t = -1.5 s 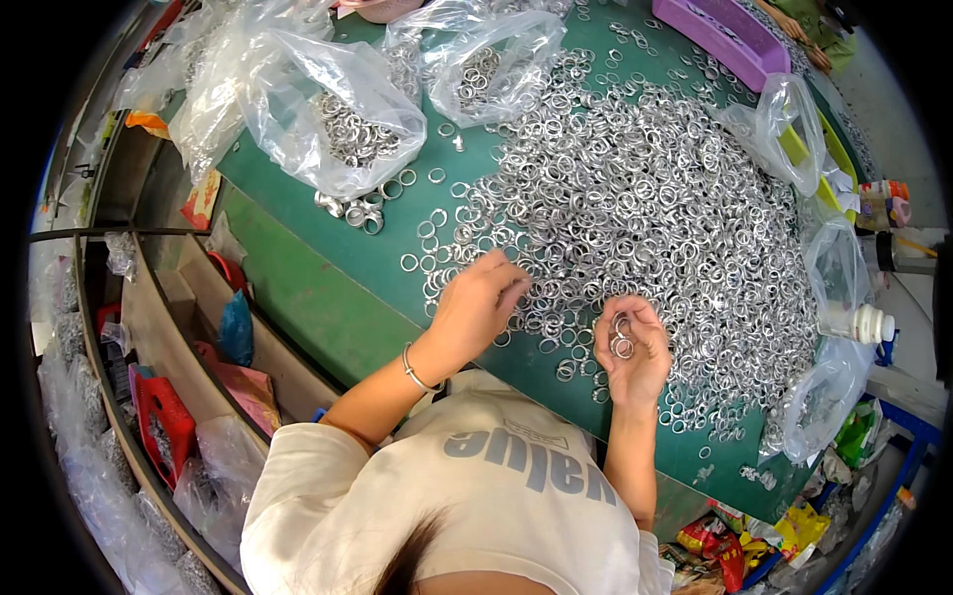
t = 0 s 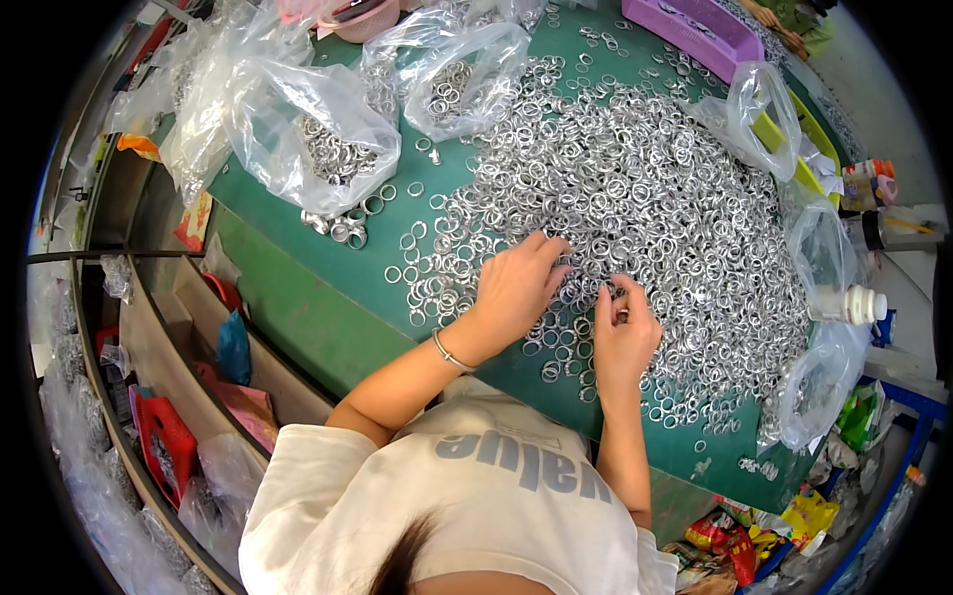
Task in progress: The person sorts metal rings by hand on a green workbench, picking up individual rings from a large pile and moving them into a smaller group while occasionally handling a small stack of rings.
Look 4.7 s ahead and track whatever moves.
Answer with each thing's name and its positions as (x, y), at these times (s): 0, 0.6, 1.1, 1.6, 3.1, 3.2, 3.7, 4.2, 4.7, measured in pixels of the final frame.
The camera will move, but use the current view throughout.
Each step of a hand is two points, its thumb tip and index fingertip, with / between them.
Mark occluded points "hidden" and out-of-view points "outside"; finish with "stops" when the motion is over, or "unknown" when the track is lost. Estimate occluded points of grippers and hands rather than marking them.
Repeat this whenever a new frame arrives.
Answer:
small stack of silver metal rings: (619, 312) (612, 310) (637, 336) (626, 362) hidden hidden (711, 386) (694, 394) (675, 402)
left hand: (566, 270)/(566, 256) (565, 260)/(562, 242) (563, 254)/(565, 245) (558, 265)/(570, 274) (532, 311)/(540, 308) (531, 306)/(538, 303) (530, 276)/(532, 264) (585, 329)/(603, 325) (634, 324)/(645, 309)
right hand: (604, 293)/(613, 283) (600, 299)/(609, 294) (619, 320)/(619, 315) (627, 334)/(612, 322) (665, 385)/(664, 372) (667, 384)/(667, 372) (699, 374)/(717, 359) (699, 385)/(701, 380) (665, 388)/(670, 385)

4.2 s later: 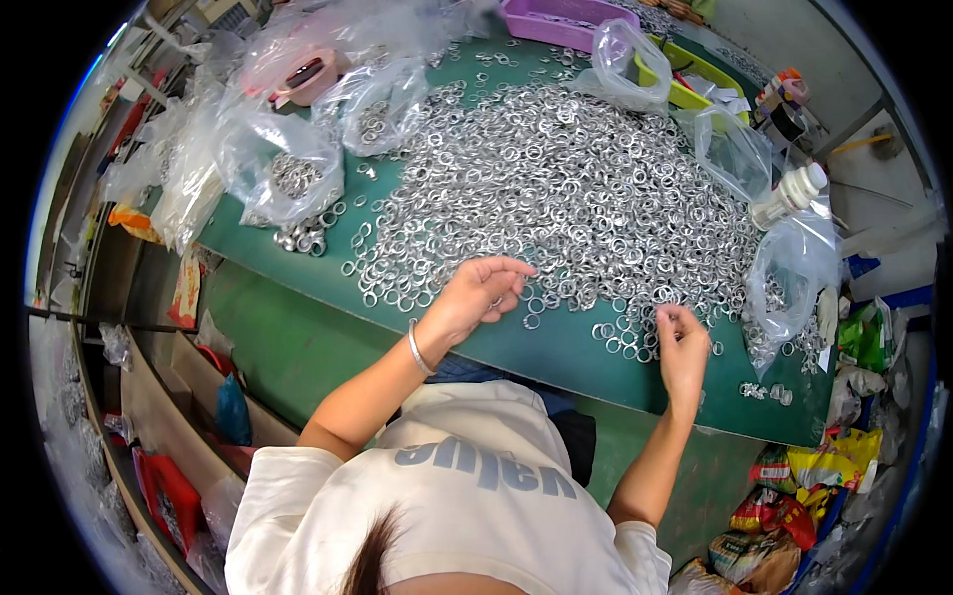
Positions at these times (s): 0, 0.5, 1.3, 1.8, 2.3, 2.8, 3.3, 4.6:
bunch of silver metal rings: hidden hidden (538, 230) (544, 237) (549, 242) (580, 245) (609, 248) (629, 278)
small stack of silver metal rings: (658, 328) (636, 337) (651, 308) (619, 305) (680, 329) (682, 300) (694, 320) (672, 330)
left hand: (516, 277)/(533, 272) (565, 267)/(570, 249) (556, 215)/(543, 231) (579, 233)/(576, 220) (567, 224)/(581, 238) (645, 261)/(644, 253) (623, 237)/(634, 244) (652, 281)/(665, 276)
right hand: (659, 316)/(660, 313) (622, 326)/(625, 322) (652, 286)/(660, 305) (609, 288)/(616, 291) (689, 301)/(685, 313) (677, 288)/(684, 280) (718, 305)/(707, 294) (678, 293)/(668, 287)

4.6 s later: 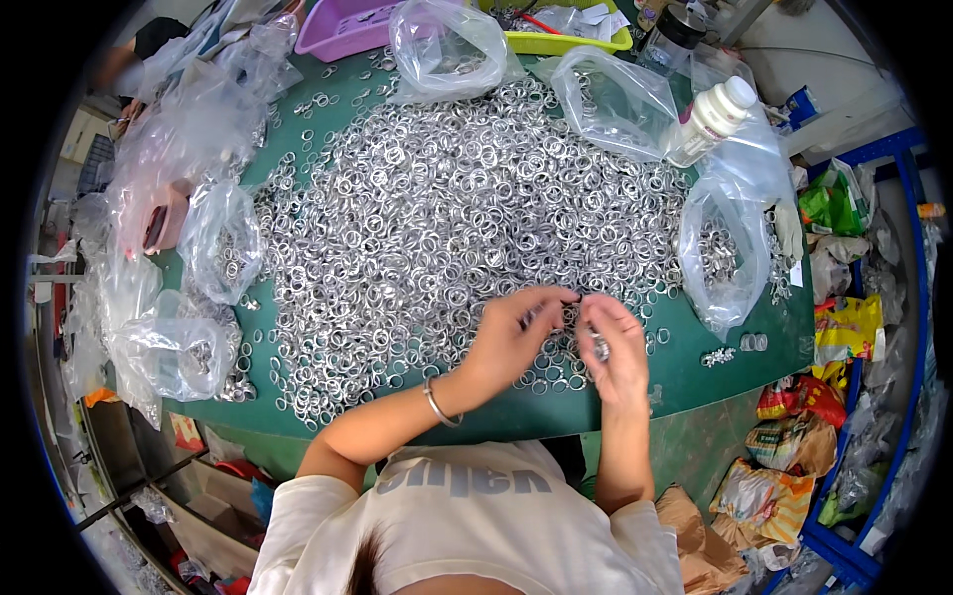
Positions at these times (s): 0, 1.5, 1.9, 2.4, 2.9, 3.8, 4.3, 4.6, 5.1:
bunch of silver metal rings: (529, 318) (502, 318) (519, 340) (529, 335) (526, 311) (608, 113) hidden hidden hidden
left hand: (556, 312)/(570, 297) (524, 281)/(536, 290) (526, 307)/(546, 307) (527, 287)/(559, 289) (523, 274)/(548, 273) (593, 81)/(606, 77) (546, 301)/(557, 277) (521, 336)/(535, 317) (543, 325)/(549, 312)
right hand: (594, 303)/(582, 298) (619, 273)/(626, 264) (621, 308)/(610, 311) (550, 322)/(535, 317) (640, 338)/(642, 327) (610, 324)/(608, 319) (610, 341)/(615, 326) (612, 342)/(616, 331) (623, 345)/(631, 333)

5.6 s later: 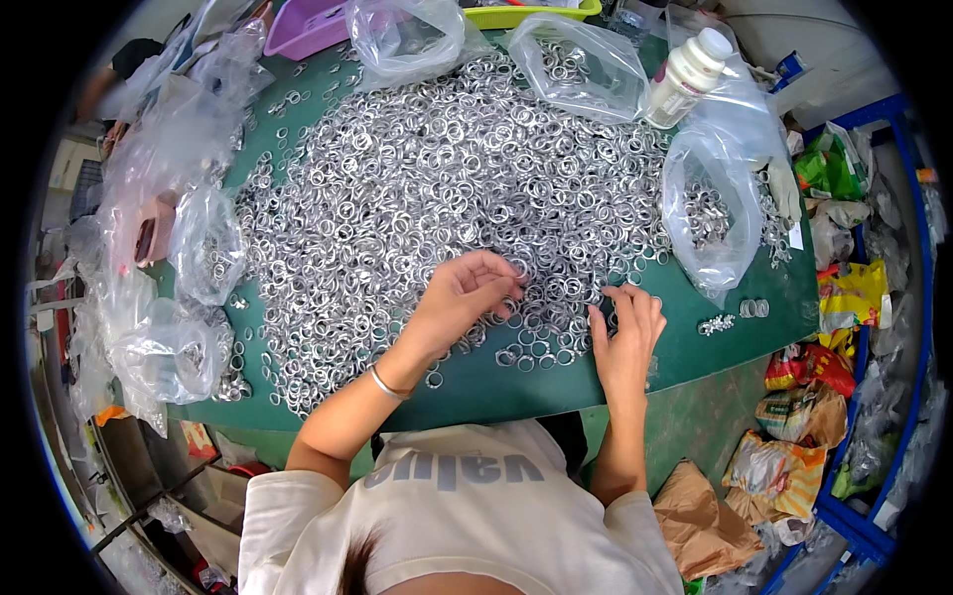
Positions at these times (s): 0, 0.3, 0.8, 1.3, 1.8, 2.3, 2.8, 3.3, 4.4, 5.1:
small bunch of silver metal rings: hidden hidden (502, 282) (442, 286) hidden hidden hidden hidden hidden hidden
small bunch of silver metal rings: hidden hidden (636, 318) (621, 332) (590, 349) (613, 302) hidden hidden hidden hidden
left hand: (508, 279)/(515, 274) (499, 287)/(500, 274) (509, 280)/(511, 269) (452, 277)/(456, 259) (507, 325)/(512, 301) (514, 297)/(515, 271) (513, 316)/(525, 296) (552, 292)/(553, 285) (534, 328)/(543, 309) (532, 277)/(530, 245)
right hand: (600, 310)/(608, 292) (594, 308)/(595, 292) (646, 310)/(644, 304) (604, 318)/(610, 302) (576, 348)/(570, 326) (597, 292)/(600, 282) (604, 301)/(609, 287) (622, 318)/(619, 305) (571, 285)/(575, 274) (631, 267)/(618, 277)

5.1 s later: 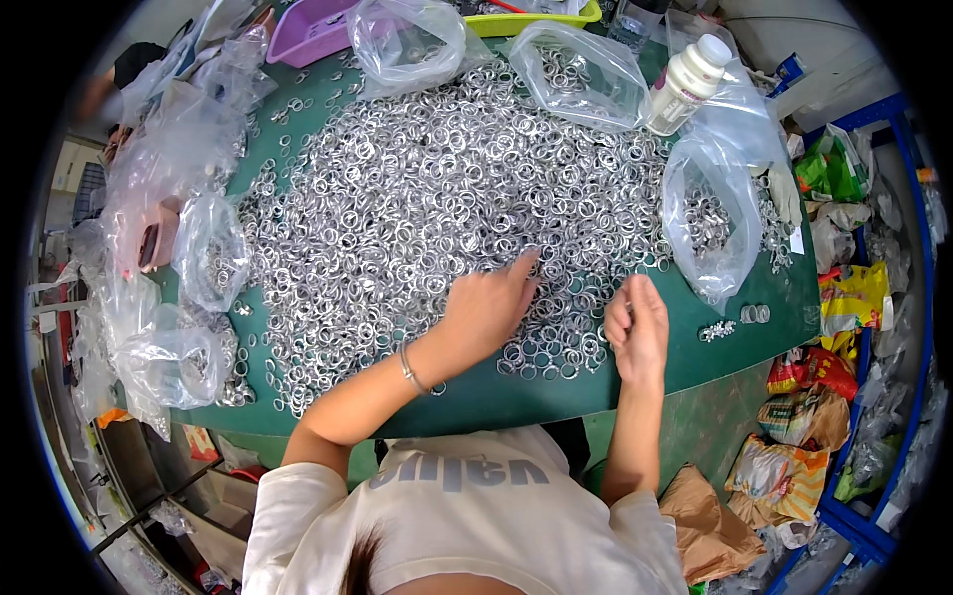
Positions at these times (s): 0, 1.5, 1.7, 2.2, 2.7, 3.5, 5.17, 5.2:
left hand: (534, 285)/(533, 253) (492, 360)/(511, 321) (468, 336)/(476, 299) (446, 314)/(440, 271) (435, 371)/(445, 333) (439, 318)/(428, 282) (440, 344)/(440, 336) (440, 342)/(440, 335)
right hand: (633, 274)/(620, 285) (576, 305)/(575, 293) (521, 305)/(519, 287) (487, 299)/(491, 257) (479, 346)/(472, 316) (492, 307)/(481, 288) (466, 346)/(468, 333) (468, 344)/(470, 332)

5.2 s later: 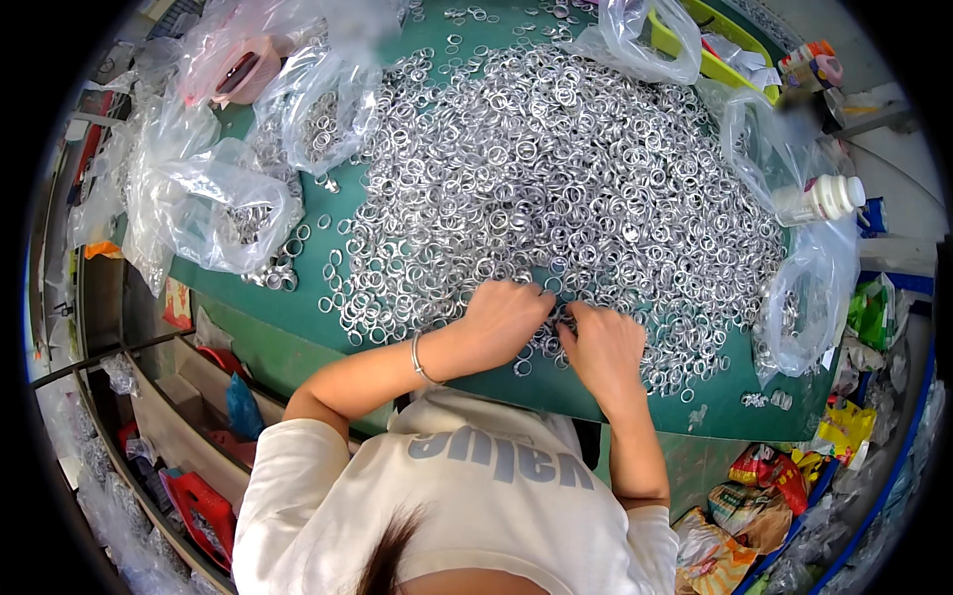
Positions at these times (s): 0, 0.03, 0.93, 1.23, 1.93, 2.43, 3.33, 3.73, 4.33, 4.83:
small bunch of silver metal rings: hidden hidden (486, 309) hidden hidden hidden (382, 330) hidden hidden hidden
small bunch of silver metal rings: hidden hidden hidden (622, 341) (589, 304) (556, 315) hidden hidden hidden (497, 266)
left hand: (538, 312)/(541, 304) (540, 310)/(542, 303) (508, 309)/(516, 295) (471, 321)/(487, 316) (468, 284)/(474, 271) (466, 287)/(470, 269) (388, 296)/(386, 326) (408, 299)/(418, 280) (430, 296)/(431, 290) (444, 258)/(447, 245)
right hand: (566, 324)/(572, 314) (567, 323)/(572, 313) (571, 340)/(577, 337) (635, 318)/(624, 317) (583, 305)/(585, 290) (530, 302)/(531, 287) (540, 300)/(539, 279) (514, 325)/(508, 302) (481, 302)/(480, 284) (492, 255)/(492, 249)

